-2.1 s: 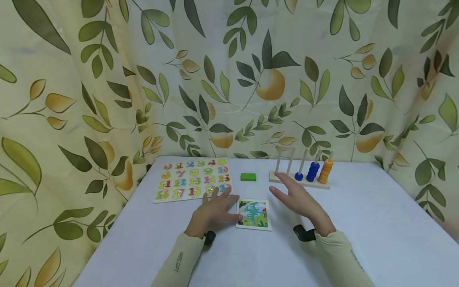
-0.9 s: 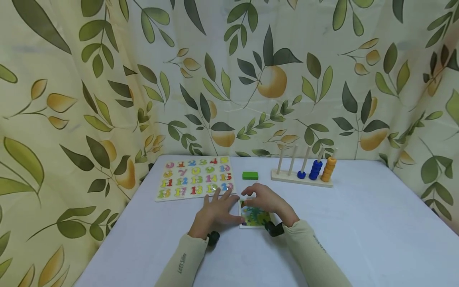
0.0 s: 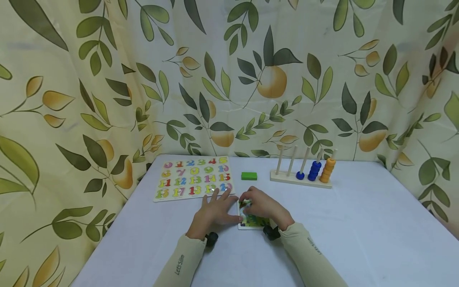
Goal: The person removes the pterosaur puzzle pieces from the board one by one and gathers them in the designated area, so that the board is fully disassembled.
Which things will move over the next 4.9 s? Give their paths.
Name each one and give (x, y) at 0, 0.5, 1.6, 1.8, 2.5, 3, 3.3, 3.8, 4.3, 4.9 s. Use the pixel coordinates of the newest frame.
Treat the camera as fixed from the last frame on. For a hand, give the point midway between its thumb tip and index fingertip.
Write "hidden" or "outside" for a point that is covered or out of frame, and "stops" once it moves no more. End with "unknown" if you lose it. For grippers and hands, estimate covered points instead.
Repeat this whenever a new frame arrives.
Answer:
puzzle corner piece with dark green leaves: (244, 203) (244, 203) (244, 203) (244, 203) (261, 194) (279, 193) stops
right hand: (250, 208) (249, 208) (254, 201) (253, 201) (273, 191) (289, 190) (293, 192) (293, 192) (287, 188) (269, 194)

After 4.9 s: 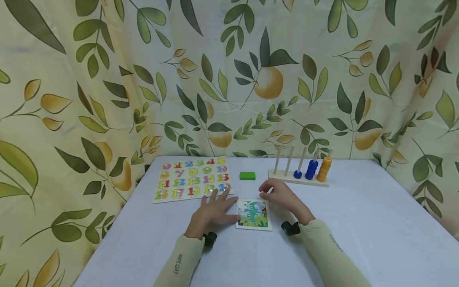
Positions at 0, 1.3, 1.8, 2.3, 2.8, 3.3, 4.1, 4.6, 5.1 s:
puzzle piece with teal pterosaur head: (253, 205) (252, 204) (252, 204) (251, 204) (251, 203) (253, 200) (273, 190) (287, 188) (295, 191)
right hand: (268, 193) (255, 208) (257, 208) (255, 208) (258, 204) (264, 198) (284, 188) (300, 185) (308, 189)

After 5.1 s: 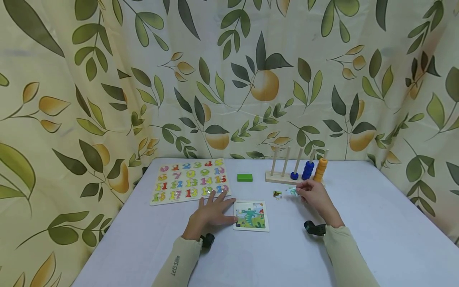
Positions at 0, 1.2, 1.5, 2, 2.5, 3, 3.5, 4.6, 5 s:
right hand: (304, 189) (303, 191) (305, 191) (299, 188) (289, 187) (272, 197) (264, 207) (264, 212) (264, 212)

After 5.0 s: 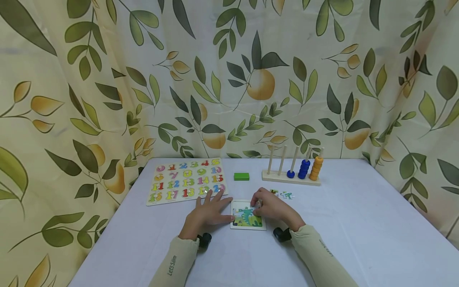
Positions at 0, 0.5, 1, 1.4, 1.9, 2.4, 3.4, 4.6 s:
pale blue puzzle corner piece with red spot: (257, 205) (255, 205) (255, 204) (256, 204) (260, 198) (270, 192) (301, 185) (302, 196)
right hand: (261, 210) (261, 204) (263, 201) (265, 199) (270, 193) (280, 187) (310, 179) (314, 192)

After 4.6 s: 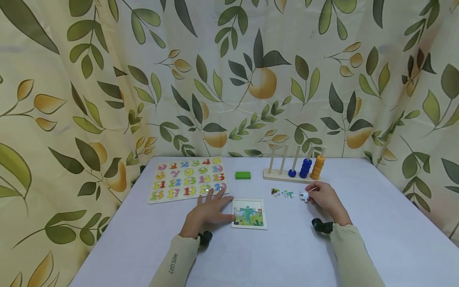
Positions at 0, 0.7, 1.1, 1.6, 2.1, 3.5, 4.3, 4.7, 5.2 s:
right hand: (315, 192) (315, 192) (315, 192) (315, 192) (313, 187) (261, 191) (249, 212) (249, 212) (250, 208)

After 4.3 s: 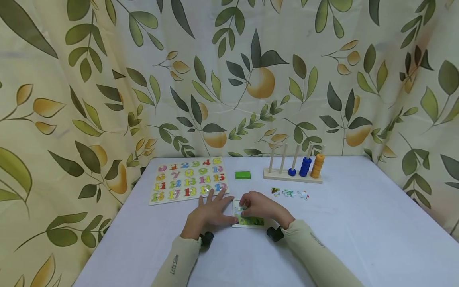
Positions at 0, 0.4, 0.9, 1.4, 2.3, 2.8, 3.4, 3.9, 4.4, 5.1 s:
pale blue puzzle edge piece with wing tip: (239, 210) (240, 211) (239, 211) (240, 210) (254, 200) (264, 193) (273, 193) (275, 197) stops
right hand: (249, 211) (249, 212) (250, 207) (250, 206) (265, 194) (274, 190) (284, 189) (286, 193) stops

